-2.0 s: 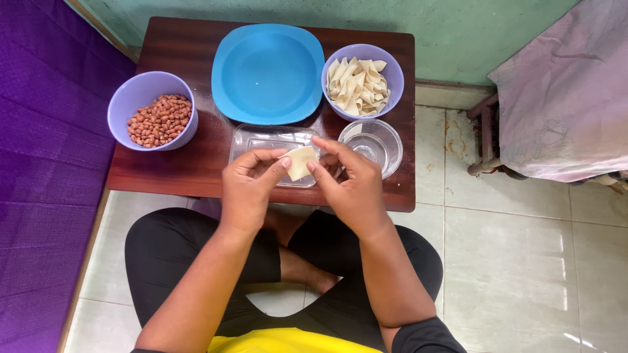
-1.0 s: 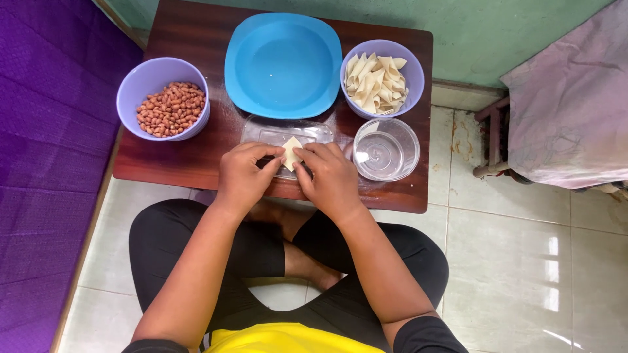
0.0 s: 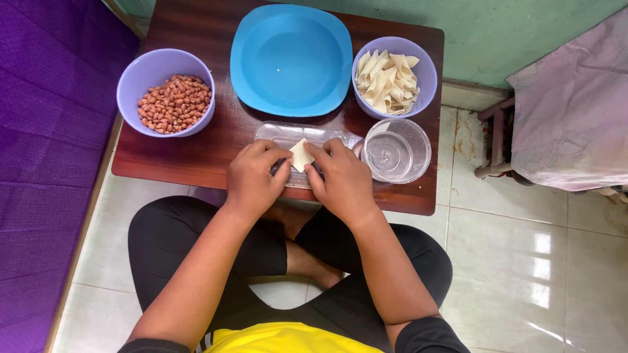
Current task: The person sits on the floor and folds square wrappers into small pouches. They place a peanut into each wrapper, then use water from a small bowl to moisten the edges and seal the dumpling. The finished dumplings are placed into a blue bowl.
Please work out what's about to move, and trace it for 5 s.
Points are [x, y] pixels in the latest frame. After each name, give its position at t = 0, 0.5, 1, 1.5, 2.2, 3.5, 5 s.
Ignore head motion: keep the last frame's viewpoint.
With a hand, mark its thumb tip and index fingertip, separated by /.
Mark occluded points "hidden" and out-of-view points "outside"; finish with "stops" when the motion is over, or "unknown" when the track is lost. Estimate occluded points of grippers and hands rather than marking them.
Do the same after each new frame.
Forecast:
left hand: [288, 161]/[291, 158] [292, 165]/[289, 159] [290, 162]/[288, 158] [295, 166]/[292, 155] [285, 163]/[294, 158] [282, 161]/[297, 155] [298, 170]/[296, 158]
right hand: [309, 167]/[307, 149] [309, 168]/[305, 149] [310, 169]/[307, 152] [309, 167]/[306, 150] [316, 171]/[314, 163] [291, 192]/[291, 166] [309, 175]/[315, 153]

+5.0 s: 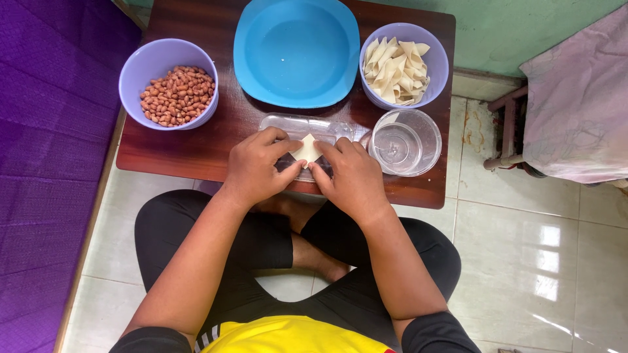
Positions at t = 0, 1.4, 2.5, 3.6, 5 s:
square cream dough wrapper: [308, 151] hidden [231, 133] [231, 133] [259, 144]
left hand: [300, 162]/[299, 149] [131, 105]/[129, 93] [140, 102]/[142, 91] [134, 99]/[132, 80] [226, 159]/[228, 146]
right hand: [312, 167]/[318, 145] [192, 137]/[185, 131] [165, 101]/[160, 93] [143, 91]/[143, 87] [269, 146]/[266, 136]

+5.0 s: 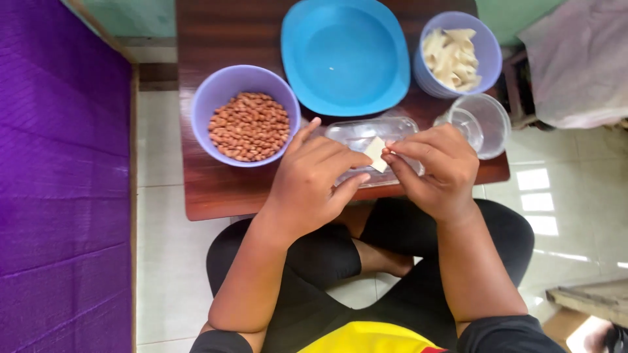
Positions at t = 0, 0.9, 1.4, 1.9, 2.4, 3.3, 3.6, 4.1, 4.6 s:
square cream dough wrapper: [376, 154] [362, 154] [356, 149] stops
reddish-brown peanut: [386, 152] [378, 159] [365, 159] [362, 162] [360, 163] hidden hidden hidden hidden
left hand: [361, 176]/[365, 164] [360, 177]/[363, 157] [352, 173]/[356, 154] [354, 175]/[355, 155] [356, 168]/[351, 159] [355, 167]/[350, 165] stops
right hand: [385, 154]/[391, 145] [378, 160]/[381, 154] [367, 164]/[365, 158] [367, 167]/[365, 161] stops

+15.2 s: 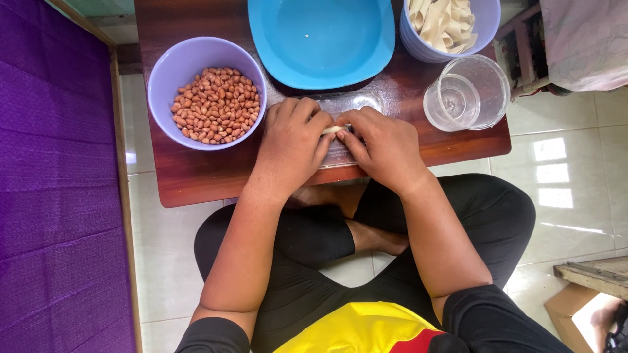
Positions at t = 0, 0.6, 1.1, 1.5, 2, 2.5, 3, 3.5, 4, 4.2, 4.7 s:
square cream dough wrapper: [335, 129] [334, 128] [333, 128] [335, 121] [339, 120] [345, 120] [387, 129] [470, 145] [473, 139] [445, 139] [441, 131]
left hand: [331, 134]/[328, 125] [331, 134]/[327, 126] [331, 134]/[327, 125] [333, 129]/[332, 118] [339, 133]/[334, 118] [341, 134]/[341, 120] [385, 142]/[384, 126] [465, 152]/[457, 134] [469, 152]/[459, 130] [451, 147]/[444, 126] [445, 142]/[441, 122]
right hand: [342, 133]/[340, 125] [341, 135]/[340, 124] [342, 132]/[340, 125] [353, 130]/[358, 115] [368, 130]/[372, 120] [361, 136]/[371, 117] [417, 170]/[434, 159] [479, 146]/[489, 136] [483, 140]/[496, 122] [490, 138]/[509, 92] [467, 126]/[465, 121]

